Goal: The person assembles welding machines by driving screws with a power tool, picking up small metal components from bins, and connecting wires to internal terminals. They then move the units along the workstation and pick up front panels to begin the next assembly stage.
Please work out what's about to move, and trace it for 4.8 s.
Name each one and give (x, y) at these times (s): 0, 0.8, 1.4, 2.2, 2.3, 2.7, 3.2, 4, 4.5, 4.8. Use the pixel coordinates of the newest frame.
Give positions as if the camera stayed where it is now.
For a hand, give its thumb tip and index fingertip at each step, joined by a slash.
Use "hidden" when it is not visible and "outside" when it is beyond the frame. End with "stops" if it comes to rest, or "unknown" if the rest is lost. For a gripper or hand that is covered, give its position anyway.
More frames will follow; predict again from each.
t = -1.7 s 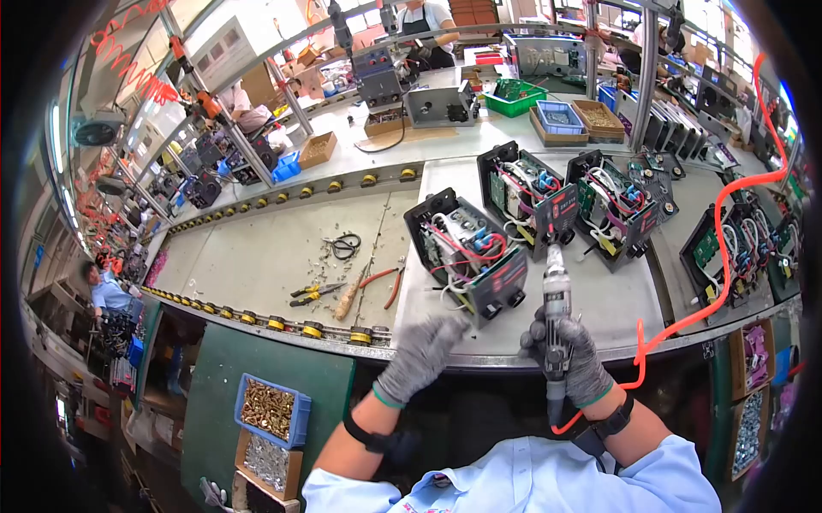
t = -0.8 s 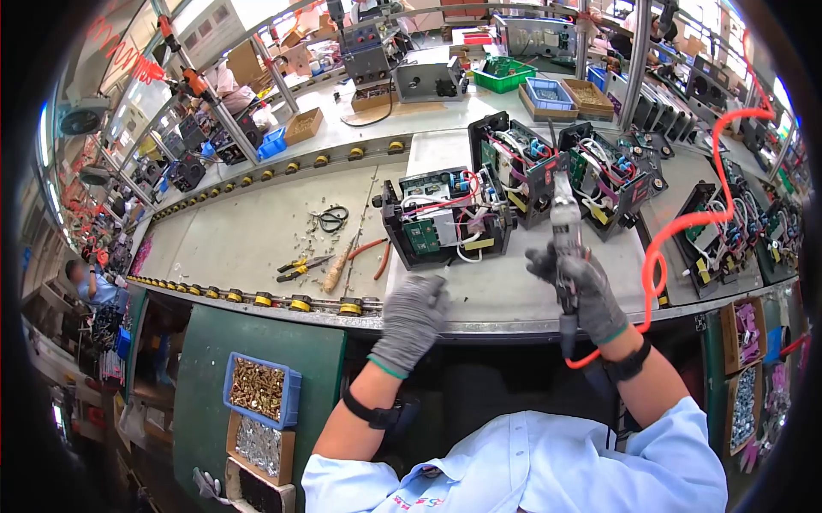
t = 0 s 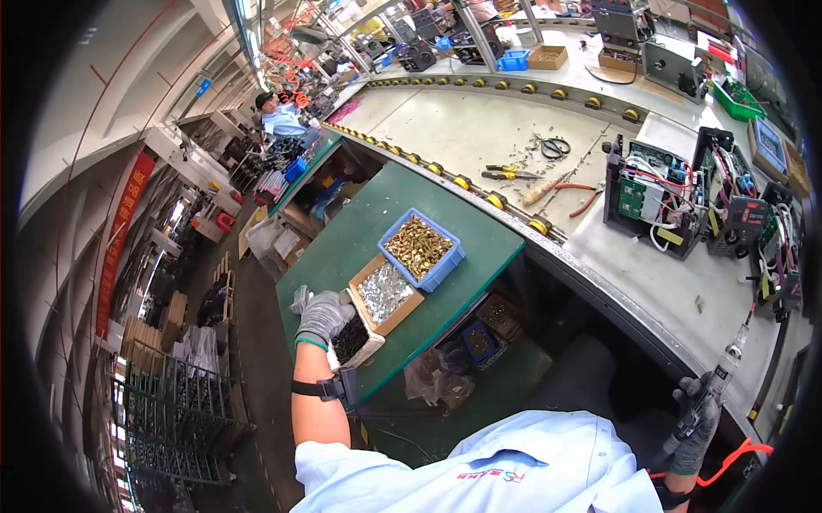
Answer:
silver pneumatic screwdriver: (704, 400) (705, 443) (689, 413) (709, 425) (711, 429) (708, 441) (687, 410) (641, 352) (638, 313) (634, 313)
open welding machine with front panel: (652, 195) (652, 195) (652, 195) (652, 195) (652, 195) (652, 195) (652, 195) (652, 195) (668, 213) (674, 212)
small brass screw: hidden hidden (701, 284) (744, 304) (749, 310) (755, 328) (703, 286) (642, 229) hidden hidden
small silver metal piece: hidden hidden hidden hidden hidden hidden (696, 279) (643, 227) hidden hidden
left hand: (343, 303)/(333, 306) (698, 311)/(701, 306) (702, 273)/(698, 286) (713, 301)/(704, 292) (706, 304)/(700, 292) (713, 300)/(711, 295) (695, 278)/(691, 283) (643, 196)/(638, 189) (711, 211)/(673, 177) (722, 213)/(684, 184)
right hand: (708, 401)/(705, 372) (702, 454)/(695, 439) (680, 432)/(677, 417) (713, 441)/(693, 426) (713, 446)/(694, 430) (710, 456)/(693, 437) (686, 429)/(670, 412) (638, 362)/(627, 356) (633, 315)/(626, 317) (628, 310)/(624, 312)

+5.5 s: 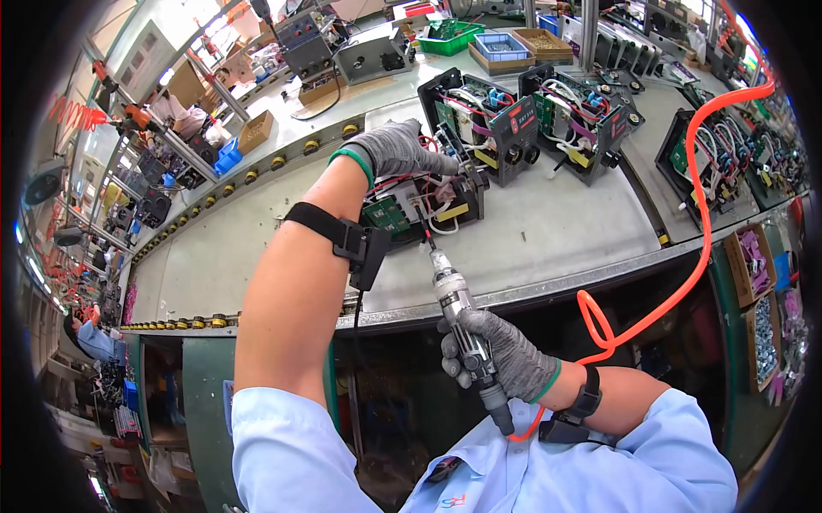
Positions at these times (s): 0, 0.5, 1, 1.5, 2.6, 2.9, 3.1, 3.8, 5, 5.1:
silver pneumatic screwdriver: (465, 331) (476, 327) (457, 331) (459, 330) (463, 334) (479, 355) (504, 375) (723, 301) hidden hidden
open welding machine with front panel: (424, 199) (435, 197) (436, 198) (425, 197) (406, 181) stops
left hand: (465, 167)/(412, 144) (455, 191)/(411, 139) (453, 185)/(411, 140) (448, 178)/(410, 134) (408, 279)/(412, 285) (396, 272)/(459, 277) (467, 305)/(509, 305) (349, 231)/(349, 228) (293, 248)/(302, 255) (265, 260)/(274, 268)
right hand: (467, 315)/(444, 331) (482, 296)/(449, 319) (462, 297)/(434, 320) (465, 289)/(436, 312) (461, 283)/(435, 311) (481, 318)/(456, 334) (503, 385)/(478, 387) (717, 305)/(722, 301) outside outside

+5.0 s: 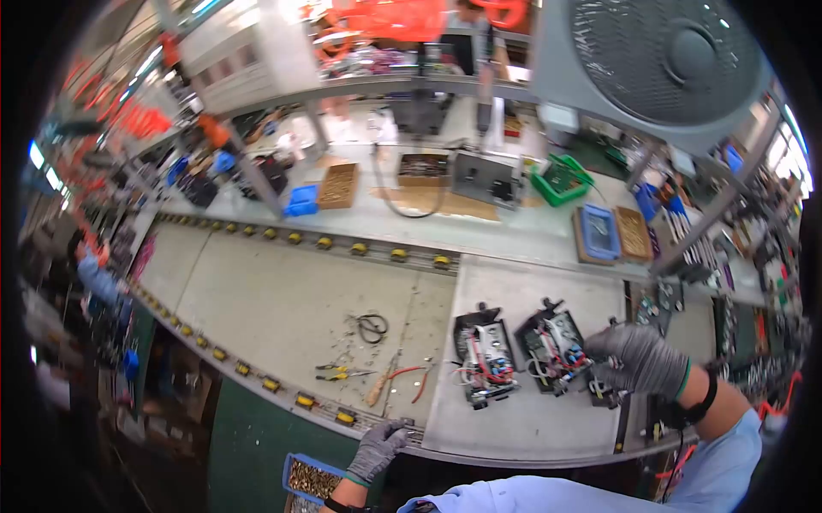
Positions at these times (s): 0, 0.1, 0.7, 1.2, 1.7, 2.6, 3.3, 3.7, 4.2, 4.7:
dark gray pneumatic driver with green collar: (484, 100) (466, 98) (364, 95) (421, 299) (434, 312) (453, 308) (534, 279) (583, 298) (525, 316) (540, 310)
open welding machine with front panel: (485, 357) (485, 357) (485, 357) (489, 357) (490, 380) (494, 379) (487, 352) stops
open welding machine with front panel: (554, 348) (554, 348) (554, 348) (554, 348) (554, 348) (554, 348) (554, 348) (555, 353) (554, 383) (552, 385)
left hand: (406, 432)/(405, 427) (386, 438)/(382, 431) (409, 448)/(408, 437) (487, 393)/(493, 394) (492, 415)/(489, 403) (492, 411)/(489, 399) (503, 397)/(508, 397) (568, 388)/(570, 381) (552, 419)/(546, 398) (548, 416)/(544, 400)
right hand: (598, 374)/(595, 346) (523, 257)/(520, 228) (355, 77)/(369, 88) (406, 285)/(413, 277) (424, 312)/(435, 301) (443, 309)/(453, 295) (502, 265)/(506, 244) (560, 291)/(565, 271) (509, 319)/(518, 304) (526, 312)/(535, 298)

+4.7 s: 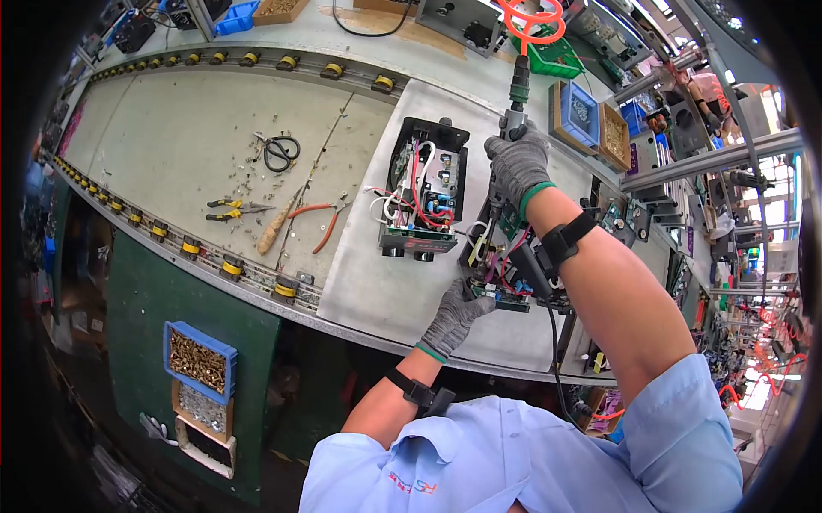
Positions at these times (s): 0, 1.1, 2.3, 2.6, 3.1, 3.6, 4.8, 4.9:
dark gray pneumatic driver with green collar: (510, 141) (669, 182) (586, 203) (583, 203) (617, 149) hidden outside outside
open welding machine with front panel: (423, 190) (423, 190) (423, 190) (423, 190) (423, 190) (423, 190) (397, 213) (391, 214)
open welding machine with front panel: (501, 259) (499, 188) stops
open welding machine with front panel: hidden (576, 256) (555, 306) (555, 304) (565, 261) stops
left hand: (491, 301)/(486, 278) (580, 292)/(581, 296) (544, 330)/(540, 310) (546, 331)/(540, 318) (502, 316)/(495, 321) (260, 315)/(265, 297) (386, 237)/(337, 228) (378, 239)/(333, 227)
right hand: (487, 142)/(503, 130) (648, 170)/(655, 157) (566, 201)/(579, 188) (564, 203)/(575, 193) (591, 147)/(600, 124) unknown

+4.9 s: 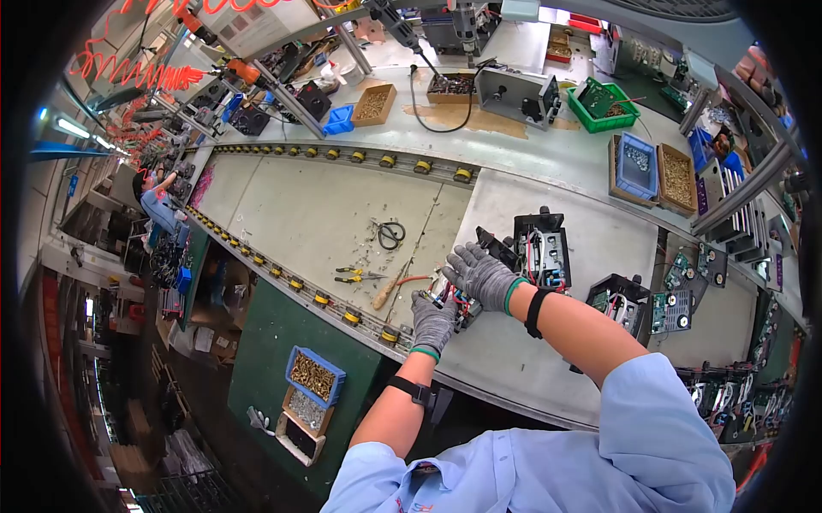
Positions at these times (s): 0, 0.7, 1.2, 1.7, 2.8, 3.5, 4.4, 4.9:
open welding machine with front panel: (542, 253) (542, 253) (546, 274) (538, 297) (525, 314) (493, 309) stops
open welding machine with front panel: (618, 304) (618, 304) (618, 304) (618, 304) (618, 304) (601, 327) (588, 327) (584, 323)
left hand: (451, 304)/(420, 294) (440, 306)/(409, 290) (544, 302)/(528, 307) (524, 326)/(479, 299) (502, 343)/(476, 315) (572, 376)/(551, 349) (580, 336)/(569, 307) (583, 340)/(575, 309)
right hand: (475, 288)/(445, 265) (486, 305)/(450, 263) (543, 242)/(564, 245) (548, 334)/(560, 285) (529, 336)/(510, 306) (599, 277)/(615, 242) (610, 352)/(610, 314) (612, 349)/(608, 311)

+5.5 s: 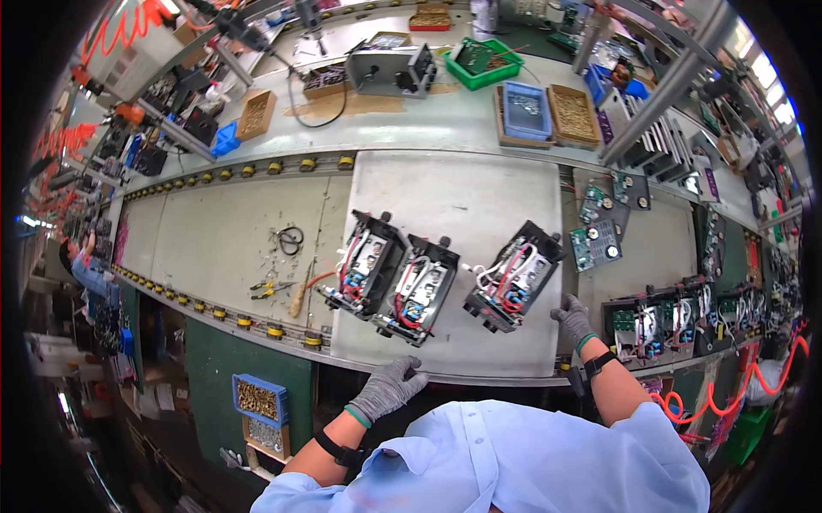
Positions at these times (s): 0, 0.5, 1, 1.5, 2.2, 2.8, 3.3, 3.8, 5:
white conveyor pallet board: (456, 263) (390, 261) (220, 264) (134, 259) hidden hidden hidden hidden hidden
gray conveyor pallet board: (636, 263) (636, 263) hidden hidden (641, 263) (625, 268) (540, 261) (476, 260) (484, 379)
open welding machine without front panel: hidden hidden hidden hidden (702, 315) (702, 315) (702, 315) (702, 315) (524, 286)
left hand: (424, 374)/(416, 363) (311, 396)/(306, 384) (270, 382)/(266, 367) (314, 354)/(313, 336) (548, 337)/(542, 335) (563, 311)/(554, 311) (449, 303)/(437, 293) (380, 370)/(372, 351) (525, 401)/(521, 386)
right hand: (551, 313)/(564, 298) (499, 309)/(501, 294) (264, 289)/(274, 288) (408, 331)/(411, 319) (575, 451)/(574, 449) (570, 475)/(568, 472) (559, 439)/(559, 435) (575, 377)/(565, 382) (553, 361)/(555, 350)

